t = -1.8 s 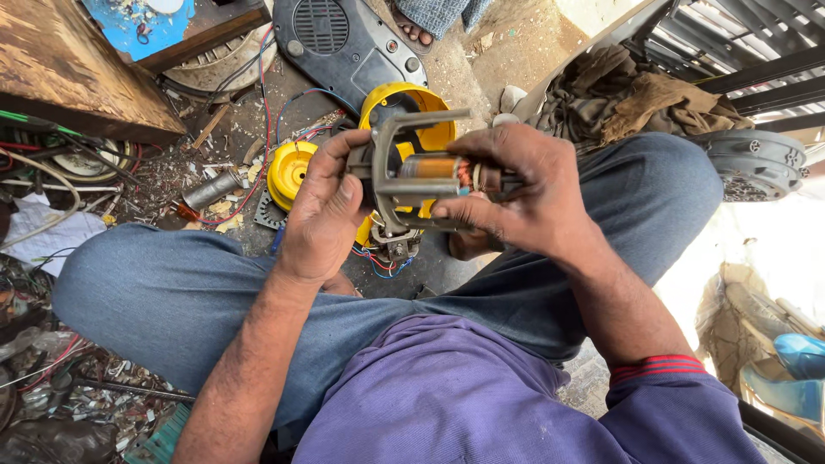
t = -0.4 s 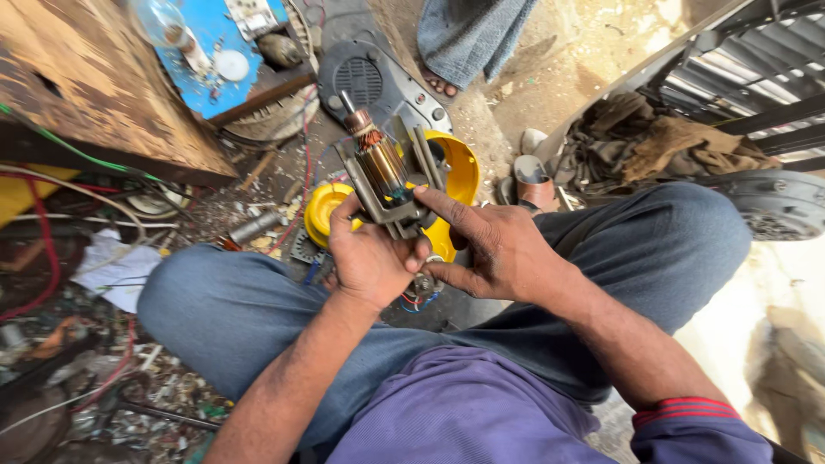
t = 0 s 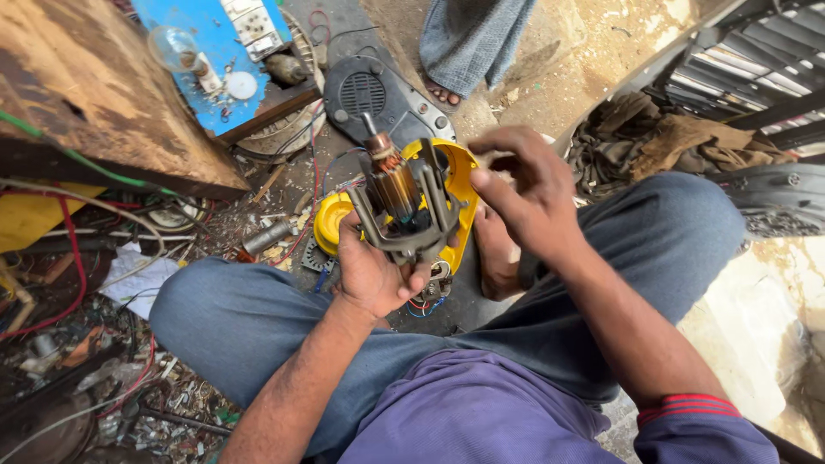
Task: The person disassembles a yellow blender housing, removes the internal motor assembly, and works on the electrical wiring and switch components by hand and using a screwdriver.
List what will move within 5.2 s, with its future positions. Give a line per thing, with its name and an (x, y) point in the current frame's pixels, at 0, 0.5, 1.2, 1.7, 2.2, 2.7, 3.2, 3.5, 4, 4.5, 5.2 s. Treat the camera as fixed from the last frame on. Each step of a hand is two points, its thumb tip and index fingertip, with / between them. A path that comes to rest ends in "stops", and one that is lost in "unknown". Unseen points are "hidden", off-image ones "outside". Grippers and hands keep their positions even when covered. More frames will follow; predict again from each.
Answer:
copper motor rotor in metal bracket: (400, 200) (418, 203) (428, 210) (426, 211) (428, 211) (430, 217) (431, 230) (437, 232) (440, 226) (444, 233) (414, 219)
left hand: (353, 202)/(428, 206) (355, 199)/(444, 227) (362, 204)/(445, 244) (366, 202)/(444, 244) (369, 203)/(442, 242) (373, 207)/(440, 238) (366, 211)/(435, 243) (369, 213)/(428, 253) (369, 212)/(433, 248) (375, 216)/(432, 247) (356, 225)/(385, 219)
right hand: (465, 185)/(468, 148) (431, 166)/(404, 141) (442, 180)/(422, 162) (442, 194)/(420, 167) (441, 208)/(417, 163) (442, 232)/(415, 175) (451, 243)/(430, 176) (454, 248)/(443, 178) (467, 211)/(441, 164) (462, 239)/(461, 186) (456, 239)/(457, 182)

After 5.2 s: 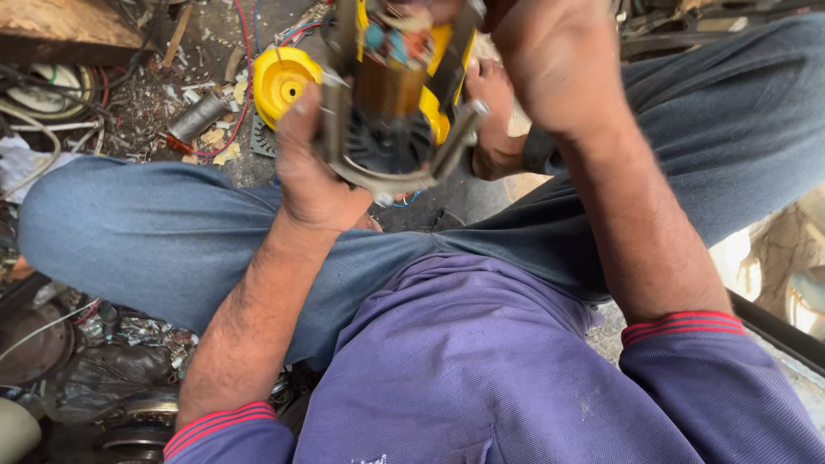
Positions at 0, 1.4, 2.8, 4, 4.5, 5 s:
copper motor rotor in metal bracket: (389, 93) (268, 101) (439, 65) (450, 90) (393, 48) (277, 82)
left hand: (302, 105)/(347, 92) (157, 83)/(244, 59) (427, 135)/(380, 54) (466, 163)/(366, 23) (394, 119)/(333, 10) (209, 56)/(267, 44)
right hand: (458, 130)/(460, 23) (390, 111)/(384, 105) (509, 67)/(487, 5) (513, 114)/(485, 20) (538, 39)/(506, 16) (395, 136)/(410, 105)

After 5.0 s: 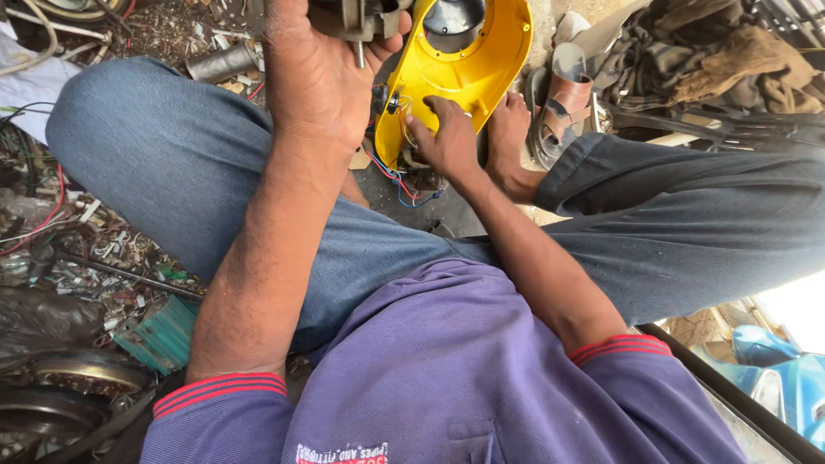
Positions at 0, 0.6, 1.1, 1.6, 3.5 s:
copper motor rotor in metal bracket: (351, 15) (301, 8) (270, 73) (268, 91) (262, 68)
left hand: outside (308, 6)/(264, 6) (276, 84)/(255, 98) (256, 85)/(248, 91) unknown
right hand: (409, 121)/(431, 97) (419, 91)/(422, 86) (425, 82)/(423, 79) (425, 84)/(425, 84) unknown

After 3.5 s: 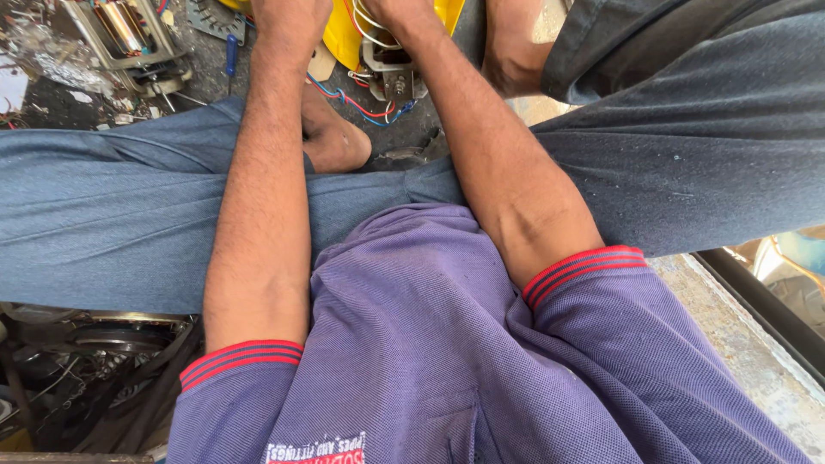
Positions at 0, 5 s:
metal motor stator with wires: (392, 70) (403, 15)

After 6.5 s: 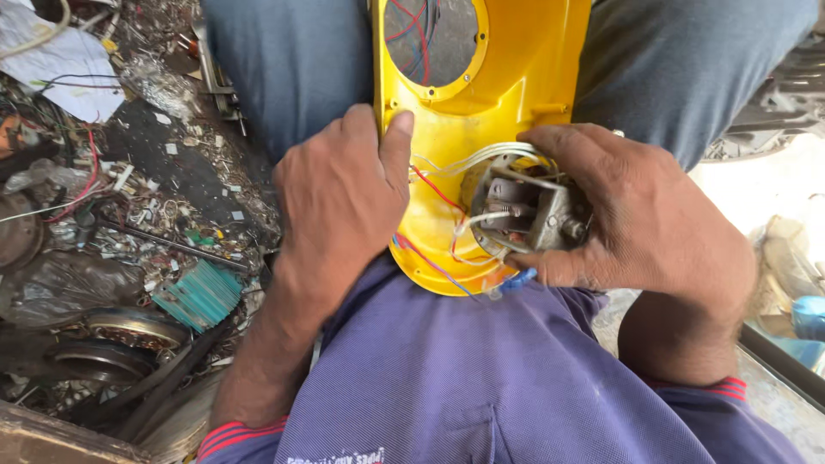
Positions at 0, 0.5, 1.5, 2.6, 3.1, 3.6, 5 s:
yellow blender housing: (470, 110) (469, 102) (471, 98) (479, 101) (474, 104) (474, 104) (455, 80)
metal motor stator with wires: (526, 213) (503, 224) (522, 221) (529, 220) (531, 221) (523, 221) (506, 233)
left hand: (413, 124)/(374, 139) (372, 183)/(348, 147) (402, 181)/(388, 181) (412, 188)/(401, 177) (388, 204)/(389, 191) (388, 195)/(385, 183) (368, 197)/(341, 155)
right hand: (517, 259)/(526, 140) (495, 280)/(508, 138) (525, 288)/(532, 150) (516, 268)/(533, 157) (518, 269)/(539, 155) (510, 269)/(530, 156) (407, 135)/(389, 132)

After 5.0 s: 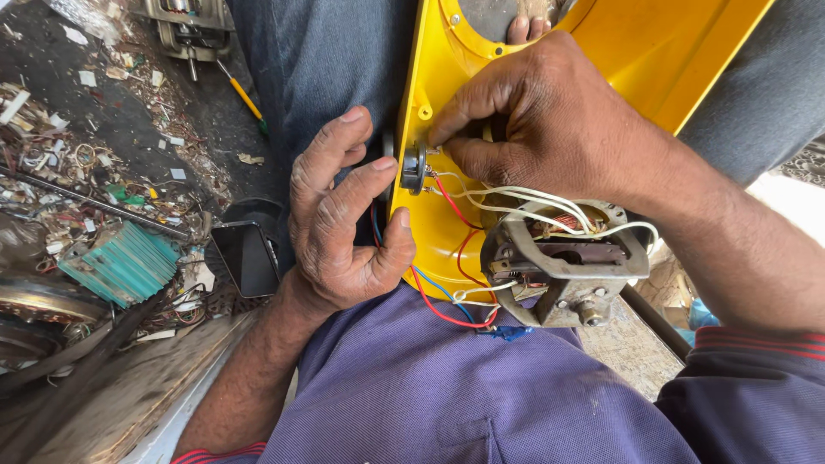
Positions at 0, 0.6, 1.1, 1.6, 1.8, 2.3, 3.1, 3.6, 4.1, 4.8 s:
yellow blender housing: (541, 90) (544, 103) (537, 107) (537, 109) (534, 109) (532, 109) (535, 113) (539, 114) (530, 118) (529, 118)
left hand: (403, 208)/(385, 160) (408, 212)/(391, 167) (415, 214)/(394, 166) (415, 213)/(392, 166) (413, 213)/(390, 167) (413, 211)/(390, 165) (415, 216)/(392, 169) stops
right hand: (458, 143)/(437, 137) (455, 164)/(440, 150) (469, 155)/(447, 146) (471, 152)/(452, 143) (469, 152)/(444, 144) (467, 153)/(451, 146) (467, 183)/(476, 169) (471, 189)/(467, 172) (457, 172)/(446, 157) (460, 174)/(445, 159)

